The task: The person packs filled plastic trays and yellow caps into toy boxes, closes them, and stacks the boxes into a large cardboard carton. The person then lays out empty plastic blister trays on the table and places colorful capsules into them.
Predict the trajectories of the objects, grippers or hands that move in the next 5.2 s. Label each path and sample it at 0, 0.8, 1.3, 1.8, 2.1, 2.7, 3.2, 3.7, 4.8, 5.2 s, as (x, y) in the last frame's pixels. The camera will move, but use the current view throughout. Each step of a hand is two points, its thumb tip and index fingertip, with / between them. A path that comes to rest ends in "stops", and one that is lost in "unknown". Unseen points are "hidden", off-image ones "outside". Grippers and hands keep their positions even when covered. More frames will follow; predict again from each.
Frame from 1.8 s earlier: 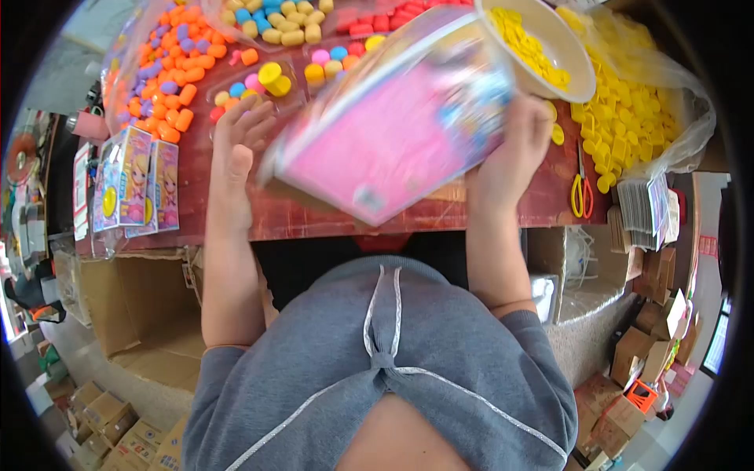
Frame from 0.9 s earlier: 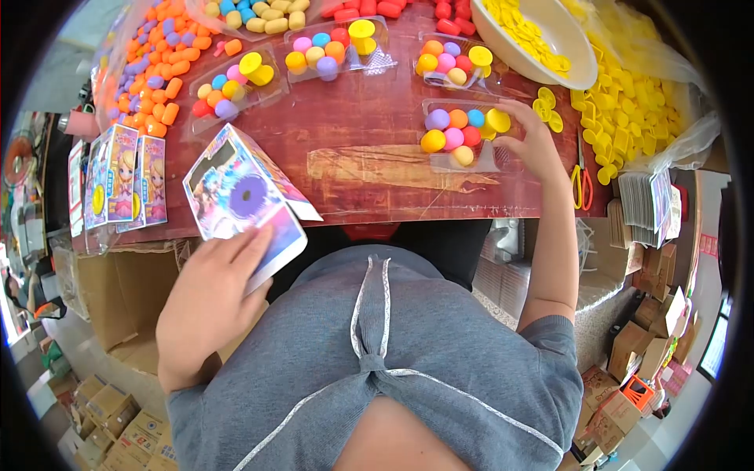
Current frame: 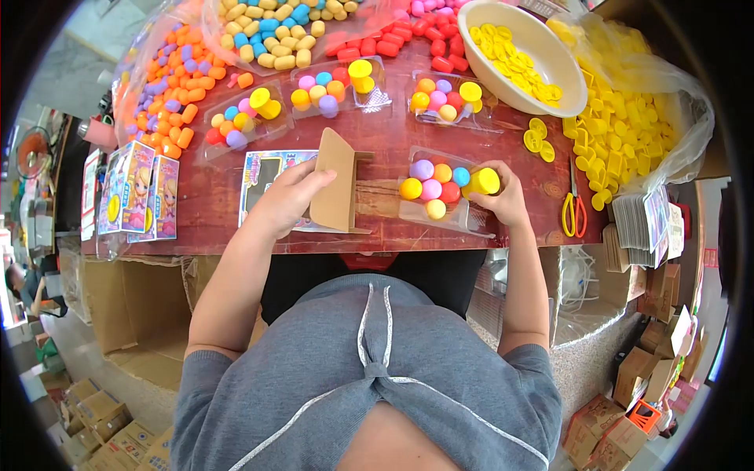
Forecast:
pink printed toy box: (300, 188) (294, 185) (357, 200) (371, 192) (382, 189) (375, 187) (367, 192) (366, 191) (369, 189) (360, 193)
round yellow knob cap: (547, 152) (547, 152) (547, 152) (547, 152) (547, 152) (549, 157) (389, 167) (383, 174) (386, 171) (373, 164)
left hand: (326, 171)/(332, 167) (345, 173)/(346, 172) (400, 248)/(413, 172) (370, 237)/(383, 176) (371, 239)/(379, 186) (373, 227)/(377, 180) (375, 194)/(371, 166) (374, 193)/(374, 159) (381, 186)/(379, 151) (375, 242)/(375, 223)
right hand: (472, 198)/(479, 168) (454, 202)/(465, 167) (441, 201)/(442, 175) (443, 174)/(427, 166) (444, 172)/(431, 165) (552, 162)/(555, 158) (406, 172)/(401, 162) (397, 179)/(394, 169) (423, 168)/(422, 145) (467, 175)/(454, 167)

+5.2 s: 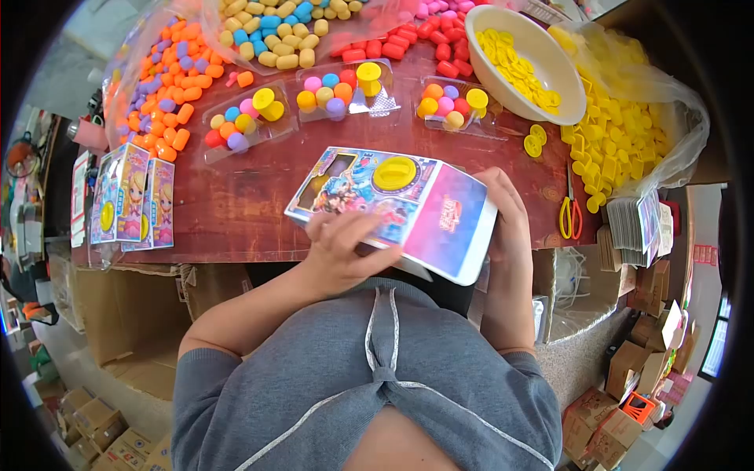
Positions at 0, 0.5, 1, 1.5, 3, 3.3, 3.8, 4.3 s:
pink printed toy box: (386, 206) (373, 161) (372, 172) (372, 175) (92, 189) stops
pink printed toy box: hidden hidden hidden hidden (653, 219) (660, 225) (524, 120) (380, 180)
round yellow knob cap: (395, 174) hidden hidden hidden (74, 203) stops
left hand: (392, 252)/(397, 234) (340, 197)/(327, 152) (339, 212)/(344, 195) (335, 213)/(340, 198) (80, 231)/(59, 230) (94, 216)/(74, 220) (352, 163)/(357, 132) (337, 230)/(321, 215)
right hand: (482, 185)/(468, 177) (388, 223)/(410, 153) (380, 218)/(391, 189) (376, 218)/(384, 182) (637, 199)/(655, 220) (653, 221)/(666, 243) (588, 304)/(584, 230) (390, 211)/(397, 170)

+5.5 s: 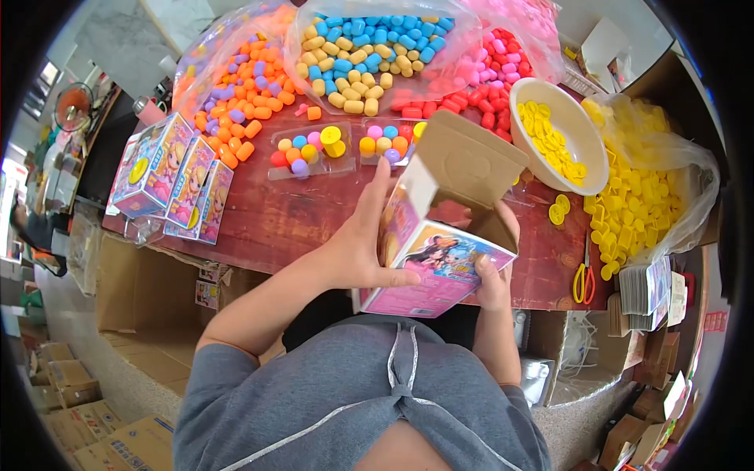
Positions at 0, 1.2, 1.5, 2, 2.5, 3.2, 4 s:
pink printed toy box: (442, 230) (408, 258) (400, 253) (434, 214) (255, 220) (281, 253) (345, 240)
clear blister tray of capsules: (494, 172) (494, 172) (494, 172) (494, 172) (494, 172) (493, 192) (491, 193)
left hand: (417, 274)/(406, 179) (410, 247)/(404, 227) (415, 234)/(399, 211) (375, 197)/(360, 158) (210, 239)/(206, 215) (341, 260)/(345, 233) (424, 223)/(410, 190)
right hand: (483, 254)/(479, 225) (452, 235)/(463, 226) (413, 262)/(432, 235) (512, 210)/(519, 203) (529, 202)/(531, 192) (514, 209)/(524, 190) (508, 214)/(522, 193)

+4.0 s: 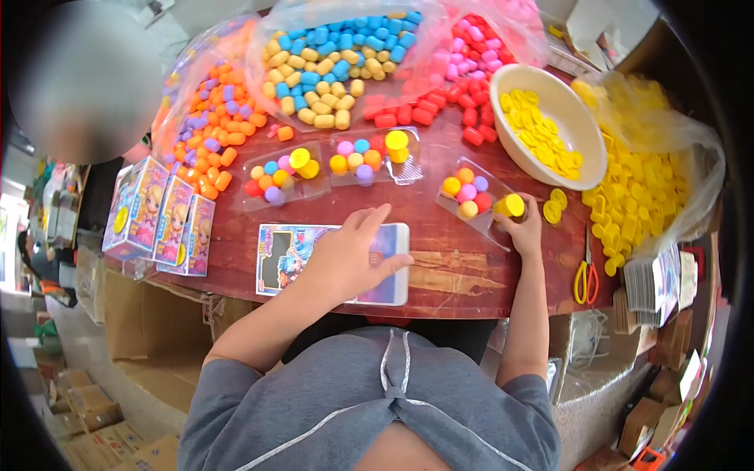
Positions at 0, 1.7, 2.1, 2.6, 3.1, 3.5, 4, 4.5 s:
pink printed toy box: (328, 263) (330, 271) (330, 271) (330, 271) (330, 271) (332, 263) (345, 269) (345, 269)
clear blister tray of capsules: (477, 198) (480, 182) (488, 182) (501, 188) (507, 199) (497, 204) (498, 218) (500, 210)
blue plastic capsule: hidden hidden hidden (477, 131) (492, 197) (492, 199) (491, 207) (490, 199)
left hand: (392, 252)/(376, 216) (213, 121)/(203, 111) (305, 85)/(312, 70) (470, 137)/(479, 119) (480, 218)/(493, 176) (340, 303)/(352, 238) (498, 189)/(501, 166) (478, 162)/(485, 148)

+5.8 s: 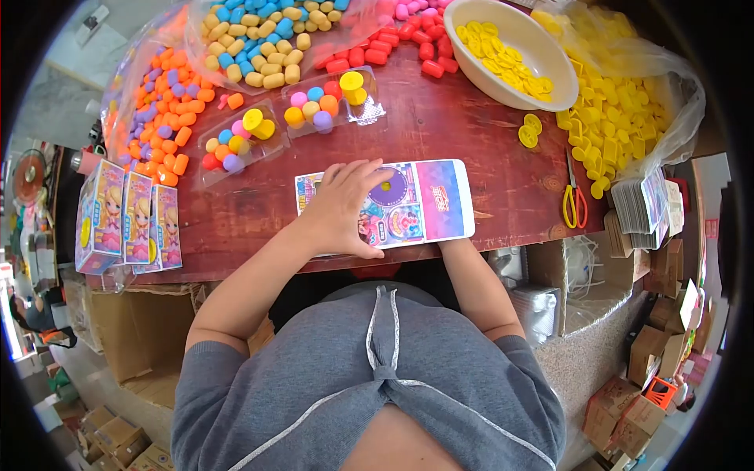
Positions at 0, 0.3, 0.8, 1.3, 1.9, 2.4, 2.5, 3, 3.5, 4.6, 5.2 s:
pink printed toy box: (379, 207) (382, 207) (379, 208) (378, 208) (379, 211) (380, 209) (381, 209) (379, 216) (367, 156) (364, 171) (119, 147)
round yellow knob cap: (528, 137) (528, 137) (528, 132) (414, 204) (386, 192) (387, 187) (385, 186) (379, 192) hidden hidden (74, 156)
left hand: (378, 249)/(392, 175) (376, 253)/(381, 202) (379, 237)/(378, 199) (379, 210)/(374, 186) (376, 203)/(373, 179) (376, 199)/(375, 178) (376, 199)/(374, 172) (391, 264)/(395, 248) (334, 211)/(323, 165) (333, 203)/(333, 190) (102, 229)/(53, 204)
right hand: (443, 176)/(419, 170) (445, 179)/(422, 173) (522, 134)/(527, 124) (422, 204)/(423, 199) (392, 195)/(388, 184) (396, 201)/(390, 180) (399, 196)/(391, 172) (460, 182)/(448, 167) (390, 213)/(400, 147) (380, 214)/(392, 150) (442, 193)/(506, 126)

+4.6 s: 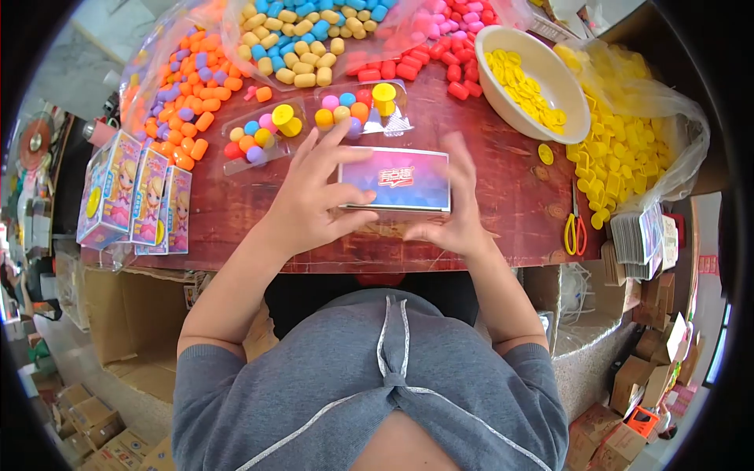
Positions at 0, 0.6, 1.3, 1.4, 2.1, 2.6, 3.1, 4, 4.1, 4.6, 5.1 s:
pink printed toy box: (395, 180) (153, 116) (87, 169) (85, 169) stops
pink printed toy box: hidden hidden (661, 235) (660, 231) (656, 233) (677, 233) (412, 205) (405, 211) (430, 208) (422, 228) (417, 233)
round yellow knob cap: hidden (106, 113) (65, 173) (63, 174) (61, 179) stops
left hand: (369, 207)/(372, 194) (124, 199)/(75, 160) (76, 219)/(56, 192) (74, 224)/(55, 196) (69, 229)/(49, 204) (233, 182)/(226, 157) (394, 203)/(384, 181) (412, 223)/(390, 147) (415, 228)/(390, 143) (402, 207)/(362, 150) (401, 194)/(378, 163)
right hand: (409, 223)/(431, 165) (468, 210)/(532, 156) (634, 232)/(651, 234) (651, 231)/(666, 241) (644, 222)/(658, 236) (612, 344)/(642, 295) (485, 215)/(502, 180) (451, 205)/(462, 180) (473, 204)/(469, 177) (462, 203)/(481, 184) (452, 197)/(471, 180)

